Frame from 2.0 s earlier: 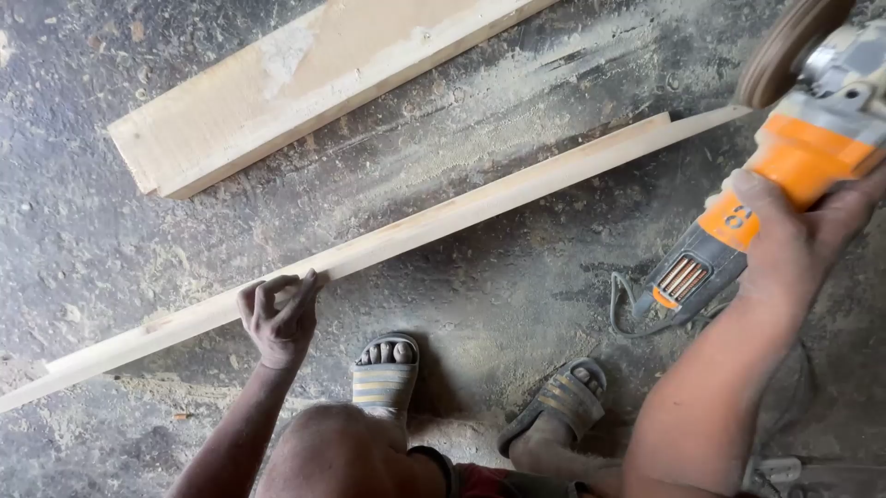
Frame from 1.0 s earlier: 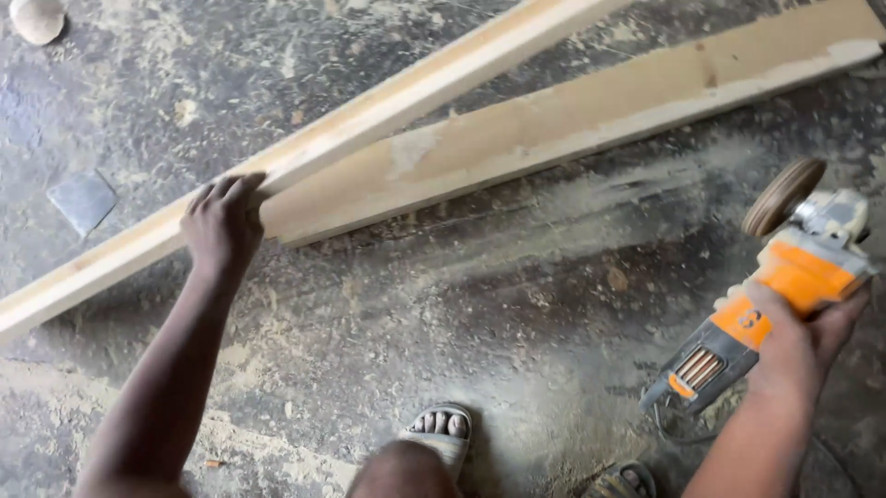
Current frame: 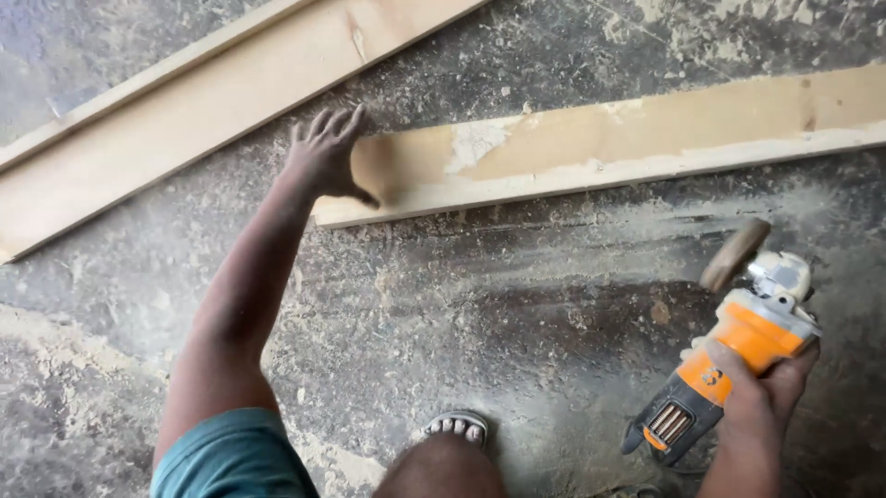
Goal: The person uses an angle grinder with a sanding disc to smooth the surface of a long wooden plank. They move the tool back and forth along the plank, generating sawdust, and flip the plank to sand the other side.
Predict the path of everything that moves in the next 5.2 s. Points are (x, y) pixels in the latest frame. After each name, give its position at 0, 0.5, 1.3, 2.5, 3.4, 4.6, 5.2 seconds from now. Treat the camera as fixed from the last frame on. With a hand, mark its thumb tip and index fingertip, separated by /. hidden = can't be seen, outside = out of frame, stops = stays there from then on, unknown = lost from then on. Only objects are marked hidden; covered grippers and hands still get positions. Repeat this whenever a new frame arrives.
orange angle grinder: (734, 353) (710, 368) (683, 352) (510, 269) (514, 268) (456, 309) (517, 276)
notched wooden plank with white filler patches: (637, 141) (656, 175) (616, 264) (682, 236) (681, 234) (687, 225) (727, 245)
left hand: (377, 212)/(363, 104) (404, 285)/(399, 195) (342, 384)/(342, 316) (367, 288)/(427, 274) (357, 293)/(432, 270) (345, 286)/(427, 261) (421, 268)/(428, 265)
right hand: (725, 355)/(783, 316) (698, 375)/(755, 338) (674, 353)/(725, 314) (501, 280)/(536, 216) (505, 280)/(544, 216) (453, 323)/(472, 255) (510, 295)/(537, 223)

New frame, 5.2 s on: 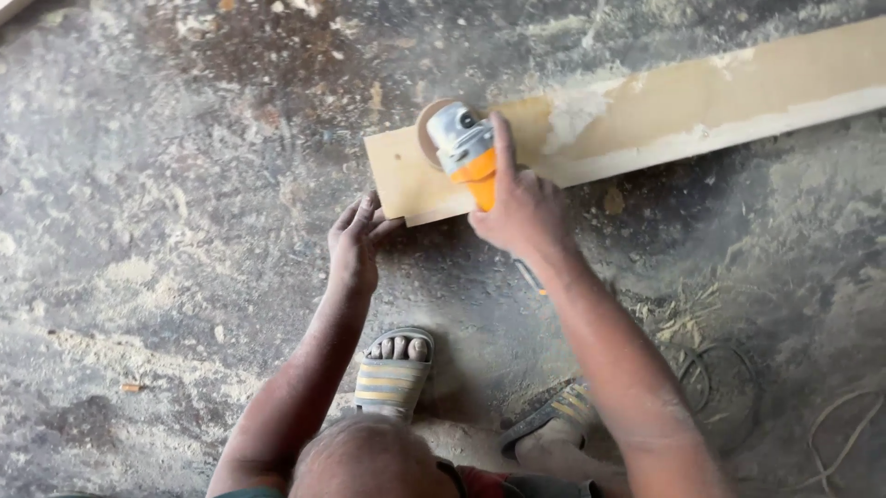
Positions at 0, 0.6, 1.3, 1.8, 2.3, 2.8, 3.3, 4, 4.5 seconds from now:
orange angle grinder: (482, 183) (686, 154) (655, 168) (549, 187) (570, 215) (584, 242) (506, 253) (478, 244) (621, 215)
notched wooden plank with white filler patches: (692, 105) (741, 115) (707, 124) (689, 117) (716, 120) (702, 112) (667, 110) (667, 110) (692, 99)
left hand: (367, 196)/(372, 192) (395, 209)/(398, 205) (389, 213)/(396, 211) (386, 199)/(385, 202) (390, 198)/(386, 199) (375, 188)/(378, 197) (570, 472)/outside outside/(595, 497) (386, 134)/(396, 112)
right hand: (477, 206)/(495, 115) (667, 180)/(743, 95) (649, 194)/(699, 106) (557, 212)/(575, 123) (573, 237)/(607, 155) (579, 257)/(618, 183) (506, 273)/(535, 195) (486, 267)/(493, 189) (613, 229)/(663, 159)

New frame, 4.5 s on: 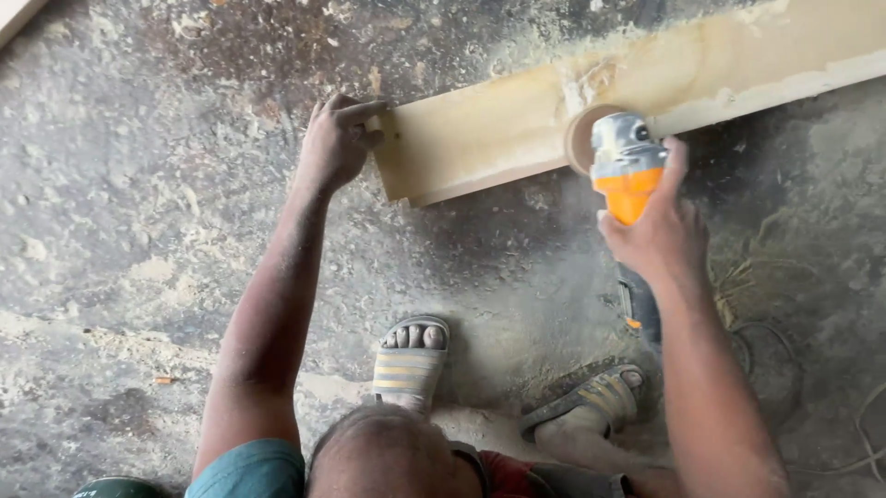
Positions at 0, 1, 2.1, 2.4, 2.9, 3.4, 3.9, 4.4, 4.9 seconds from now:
orange angle grinder: (629, 205) (470, 246) (534, 250) (668, 241) (731, 232) (710, 226) (684, 218) (710, 211) (591, 233)
notched wooden plank with white filler patches: (706, 72) (708, 74) (672, 102) (672, 116) (700, 123) (686, 121) (683, 118) (692, 110) (712, 111)
left hand: (379, 130)/(388, 106) (379, 130)/(386, 104) (427, 133)/(412, 94) (500, 202)/(456, 126) (489, 197)/(459, 138) (484, 196)/(454, 140) (481, 193)/(455, 134) (479, 196)/(456, 136) (433, 196)/(421, 120)
right hand: (621, 220)/(673, 142) (483, 260)/(487, 184) (538, 270)/(555, 190) (663, 259)/(709, 184) (706, 240)/(799, 182) (694, 235)/(774, 173) (671, 242)/(736, 165) (693, 228)/(768, 157) (587, 253)/(629, 179)

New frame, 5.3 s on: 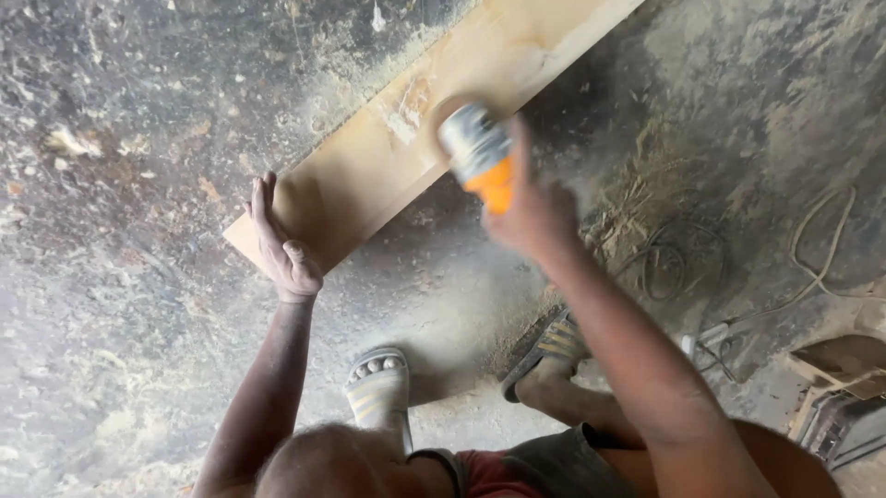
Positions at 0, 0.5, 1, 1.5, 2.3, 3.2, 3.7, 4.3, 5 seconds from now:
orange angle grinder: (493, 185) (519, 177) (416, 252) (489, 172) (536, 67) (591, 97) (578, 249) (335, 275) (360, 269)
notched wooden plank with white filler patches: (485, 66) (473, 65) (485, 71) (484, 71) (480, 76) (480, 66) (435, 77) (356, 131) (345, 144)
left hand: (294, 253)/(260, 181) (290, 251)/(262, 184) (270, 248)/(245, 185) (299, 239)/(261, 186) (338, 231)/(276, 186) (374, 249)/(289, 178) (244, 310)/(178, 235) (165, 234)/(106, 210) (179, 231)/(117, 205)
right hand: (491, 201)/(517, 115) (517, 192)/(542, 116) (433, 270)/(416, 198) (491, 197)/(513, 108) (542, 103)/outside (564, 89)/(637, 28) (559, 256)/(618, 196) (353, 293)/(334, 226) (366, 282)/(360, 213)

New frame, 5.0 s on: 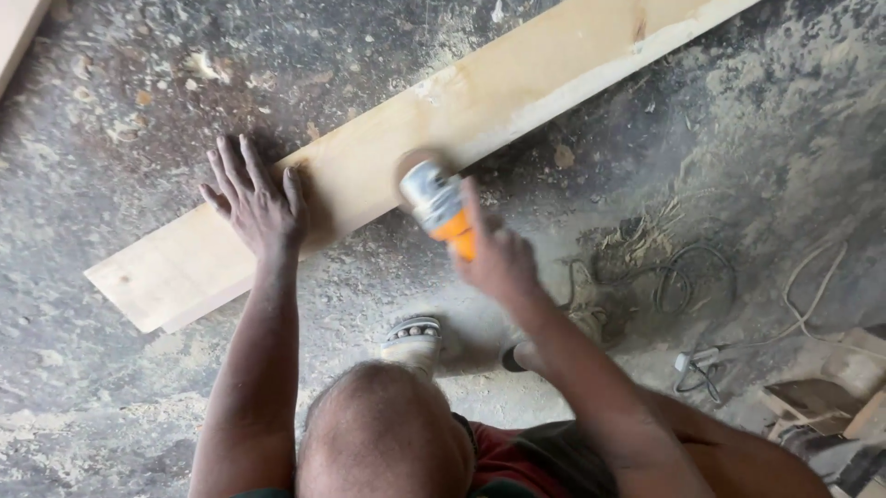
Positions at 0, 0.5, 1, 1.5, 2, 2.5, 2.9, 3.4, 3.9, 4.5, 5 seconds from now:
orange angle grinder: (454, 231) (454, 210) (638, 122) (405, 187) (573, 61) (440, 142) (670, 29) (444, 172) (623, 65) (561, 171) (442, 213)
notched wooden plank with white filler patches: (450, 113) (454, 111) (456, 107) (460, 111) (451, 110) (470, 100) (462, 111) (457, 96) (447, 102) (452, 109) (450, 110)
left hand: (291, 170)/(242, 138) (289, 173)/(241, 143) (287, 172)/(236, 144) (270, 178)/(232, 144) (275, 181)/(235, 147) (282, 180)/(236, 143) (281, 185)/(240, 150) (278, 179)/(233, 148) (274, 179)/(234, 151) (278, 182)/(232, 148) (263, 182)/(216, 153)
right hand: (455, 245)/(466, 178) (460, 229)/(474, 156) (628, 145)/(687, 63) (424, 205)/(408, 130) (572, 91)/outside (455, 180)/(453, 86) (649, 60)/outside (465, 197)/(452, 115) (618, 104)/(680, 1) (564, 196)/(586, 116) (454, 241)/(456, 161)

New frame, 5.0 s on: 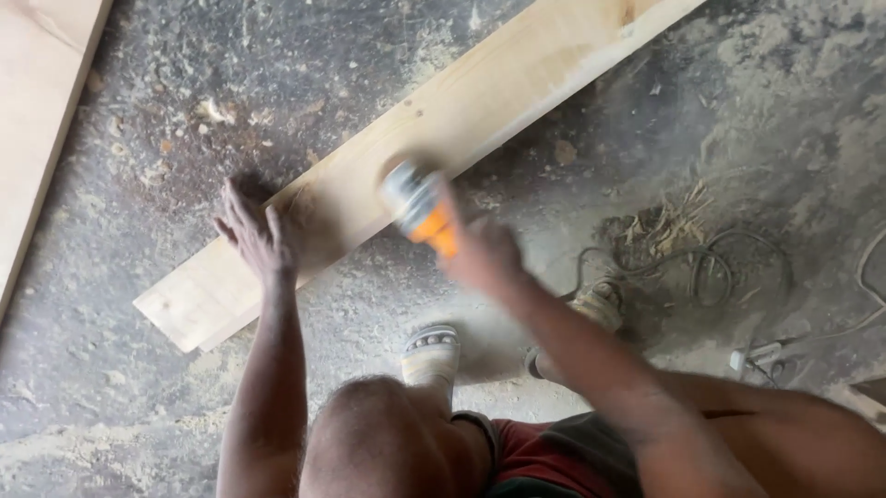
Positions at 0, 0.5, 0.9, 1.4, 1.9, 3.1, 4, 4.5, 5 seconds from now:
orange angle grinder: (433, 225) (607, 135) (676, 113) (453, 240) (618, 130) (543, 185) (537, 107) (466, 142) (532, 97)
notched wooden plank with white filler patches: (443, 127) (440, 127) (428, 125) (396, 174) (388, 173) (393, 186) (392, 184) (386, 189) (387, 182)
left hand: (271, 206)/(229, 183) (288, 208)/(244, 179) (406, 211)/(366, 122) (331, 246)/(265, 188) (295, 198)/(249, 180) (297, 205)/(252, 185) stops
right hand: (447, 252)/(443, 175) (606, 162)/(638, 75) (661, 120)/(750, 52) (468, 263)/(451, 197) (607, 155)/(657, 72) (545, 203)/(557, 131) (547, 137)/(557, 41) (470, 186)/(481, 98) (536, 124)/(548, 31)

